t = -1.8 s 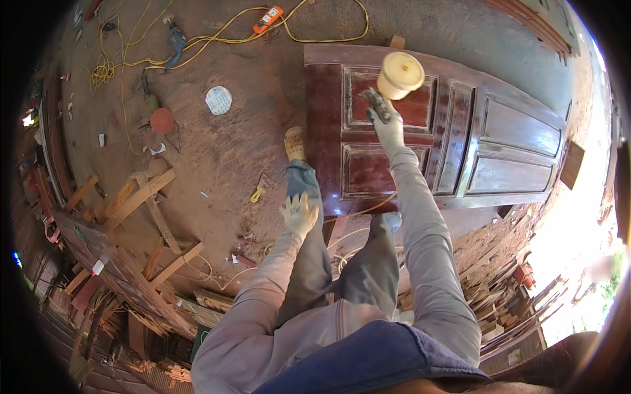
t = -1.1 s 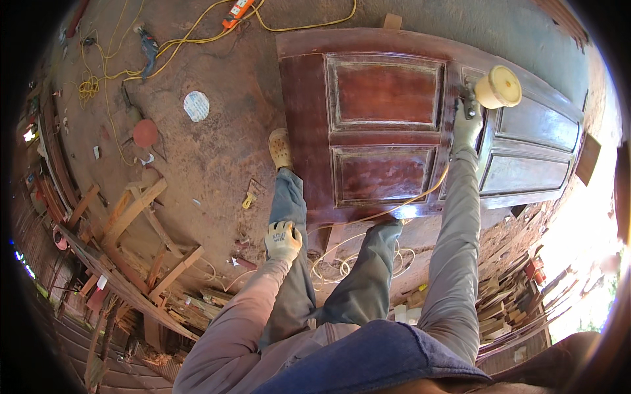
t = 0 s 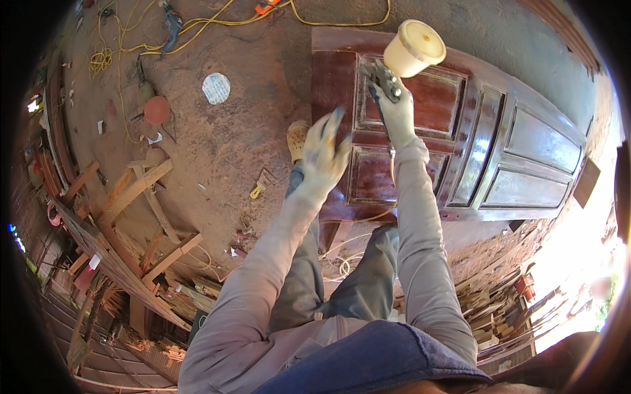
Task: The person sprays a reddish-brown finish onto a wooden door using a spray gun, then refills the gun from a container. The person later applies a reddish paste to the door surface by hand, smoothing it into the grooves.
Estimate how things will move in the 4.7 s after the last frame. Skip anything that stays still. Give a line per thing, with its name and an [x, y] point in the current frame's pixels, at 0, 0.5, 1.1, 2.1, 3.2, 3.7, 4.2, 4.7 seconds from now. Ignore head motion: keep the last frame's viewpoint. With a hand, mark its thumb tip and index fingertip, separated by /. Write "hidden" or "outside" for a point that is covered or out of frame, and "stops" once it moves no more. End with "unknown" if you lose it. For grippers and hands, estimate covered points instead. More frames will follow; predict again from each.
spray gun with cream cup: [401, 63] [478, 79] [414, 63] [421, 73] [543, 139] [524, 142] [512, 221] [508, 194]
left hand: [352, 142]/[342, 118] [317, 231]/[311, 216] [385, 103]/[385, 79] [393, 112]/[392, 82] [407, 306]/[412, 294] [400, 307]/[405, 297] [395, 304]/[398, 296] [321, 245]/[321, 230]
right hand: [375, 87]/[380, 72] [444, 84]/[454, 79] [385, 83]/[393, 68] [396, 98]/[400, 82] [526, 132]/[528, 132] [510, 145]/[511, 140] [502, 203]/[503, 203] [502, 184]/[502, 185]

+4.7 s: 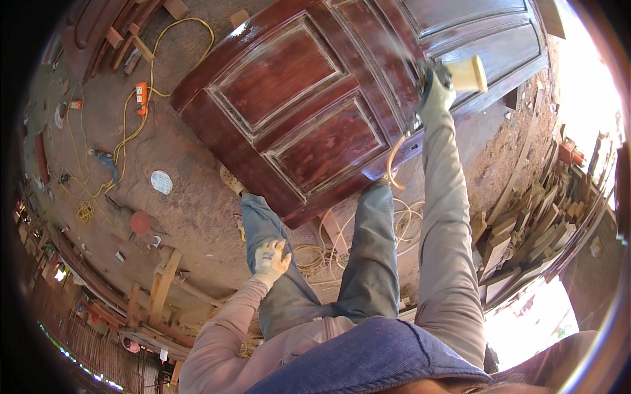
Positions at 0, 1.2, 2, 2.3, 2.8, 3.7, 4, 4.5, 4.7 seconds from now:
spray gun with cream cup: [453, 77] [397, 68] [317, 136] [377, 88] [323, 56] [323, 216] [349, 246] [409, 185] [375, 216]
left hand: [293, 254]/[287, 240] [280, 248]/[275, 240] [263, 243]/[260, 239] [263, 243]/[260, 238] [255, 241]/[252, 236] [260, 251]/[257, 247] stops
right hand: [435, 72]/[438, 73] [373, 66]/[380, 64] [309, 166]/[310, 153] [341, 112]/[348, 100] [296, 89]/[303, 75] [299, 226]/[305, 219] [323, 251]/[332, 242] [376, 202]/[386, 191] [361, 241]/[369, 226]

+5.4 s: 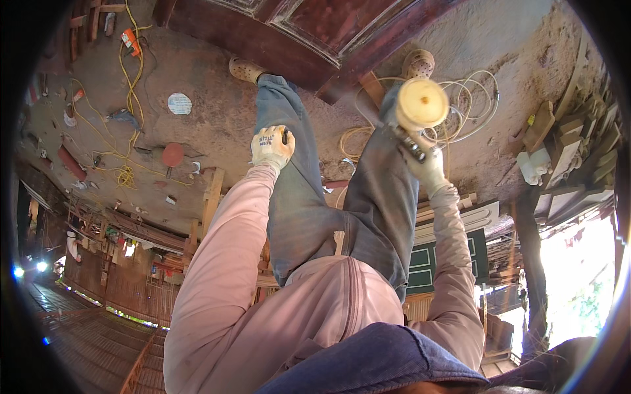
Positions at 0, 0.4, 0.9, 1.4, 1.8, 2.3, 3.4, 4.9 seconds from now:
spray gun with cream cup: [417, 117] [515, 76] [523, 57] [563, 55] [562, 53] hidden hidden hidden
left hand: [288, 133]/[283, 130] [283, 132]/[278, 128] [289, 129]/[283, 127] [275, 170]/[263, 172] [366, 127]/[363, 124] [520, 46]/[511, 36] [546, 66]/[538, 60] [542, 48]/[536, 50]
right hand: [403, 146]/[409, 129] [487, 87]/[495, 77] [503, 71]/[506, 61] [542, 54]/[547, 50] [546, 62]/[550, 48] unknown

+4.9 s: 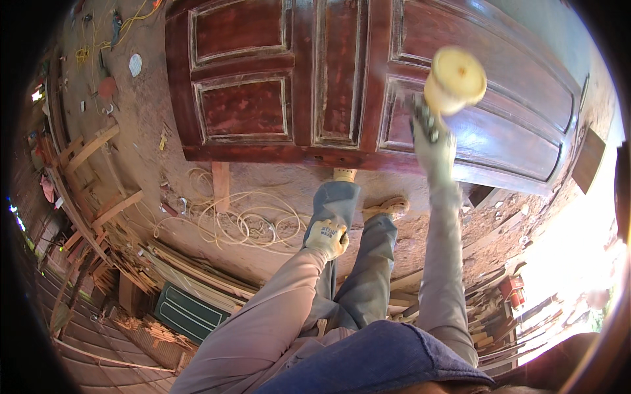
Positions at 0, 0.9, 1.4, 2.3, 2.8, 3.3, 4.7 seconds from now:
spray gun with cream cup: [446, 95] [493, 39] [517, 32] [489, 188] [481, 240] [455, 258] [236, 258]
left hand: [346, 235]/[341, 233] [346, 233]/[341, 231] [346, 232]/[342, 227] [340, 243]/[335, 240] [336, 246]/[330, 241] [350, 240]/[348, 227] [233, 287]/[236, 282]
right hand: [417, 119]/[424, 105] [459, 32]/[466, 32] [483, 24]/[493, 30] [464, 189]/[469, 184] [459, 229]/[465, 227] [435, 249]/[449, 243] [243, 211]/[248, 191]

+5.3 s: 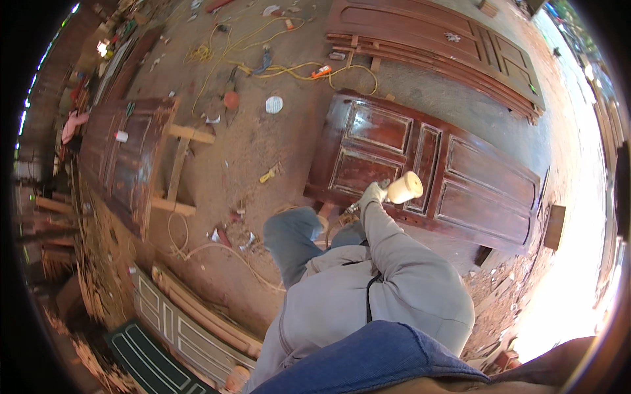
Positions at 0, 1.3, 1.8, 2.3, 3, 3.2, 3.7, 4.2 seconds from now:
spray gun with cream cup: [396, 192] [191, 187] [194, 248] [219, 264] [228, 270] [224, 270] [224, 270] hidden
left hand: [293, 273]/[295, 274] [217, 195]/[209, 203] [208, 244]/[210, 251] [232, 257]/[237, 261] [242, 258]/[253, 269] [243, 263]/[248, 266] [225, 269]/[231, 270] [189, 174]/[189, 177]
right hand: [385, 178]/[391, 180] [205, 208]/[198, 198] [186, 190]/[183, 192] [149, 215]/[143, 208] [149, 215]/[145, 203] [155, 218]/[145, 211] [177, 224]/[172, 222] [331, 81]/[334, 82]

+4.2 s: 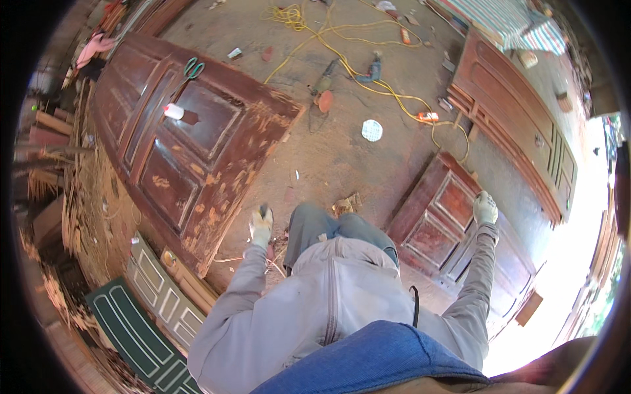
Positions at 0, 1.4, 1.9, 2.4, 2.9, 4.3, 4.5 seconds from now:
green disc sander with red pad: [323, 89] [323, 89] [323, 89] [316, 96] [373, 58] outside outside
yellow power cord: [388, 91] [388, 91] [388, 91] [388, 91] [388, 91] [382, 96] [355, 119]
left hand: [267, 212]/[261, 212] [289, 107]/[279, 109] [318, 106]/[317, 103] [303, 111]/[302, 113] [368, 77]/[367, 73] outside outside
right hand: [472, 197]/[472, 197] [433, 157]/[433, 161] [412, 132]/[413, 136] [390, 164]/[395, 163] [382, 113]/[398, 104] [362, 34]/[342, 32] [385, 82]/[377, 79]

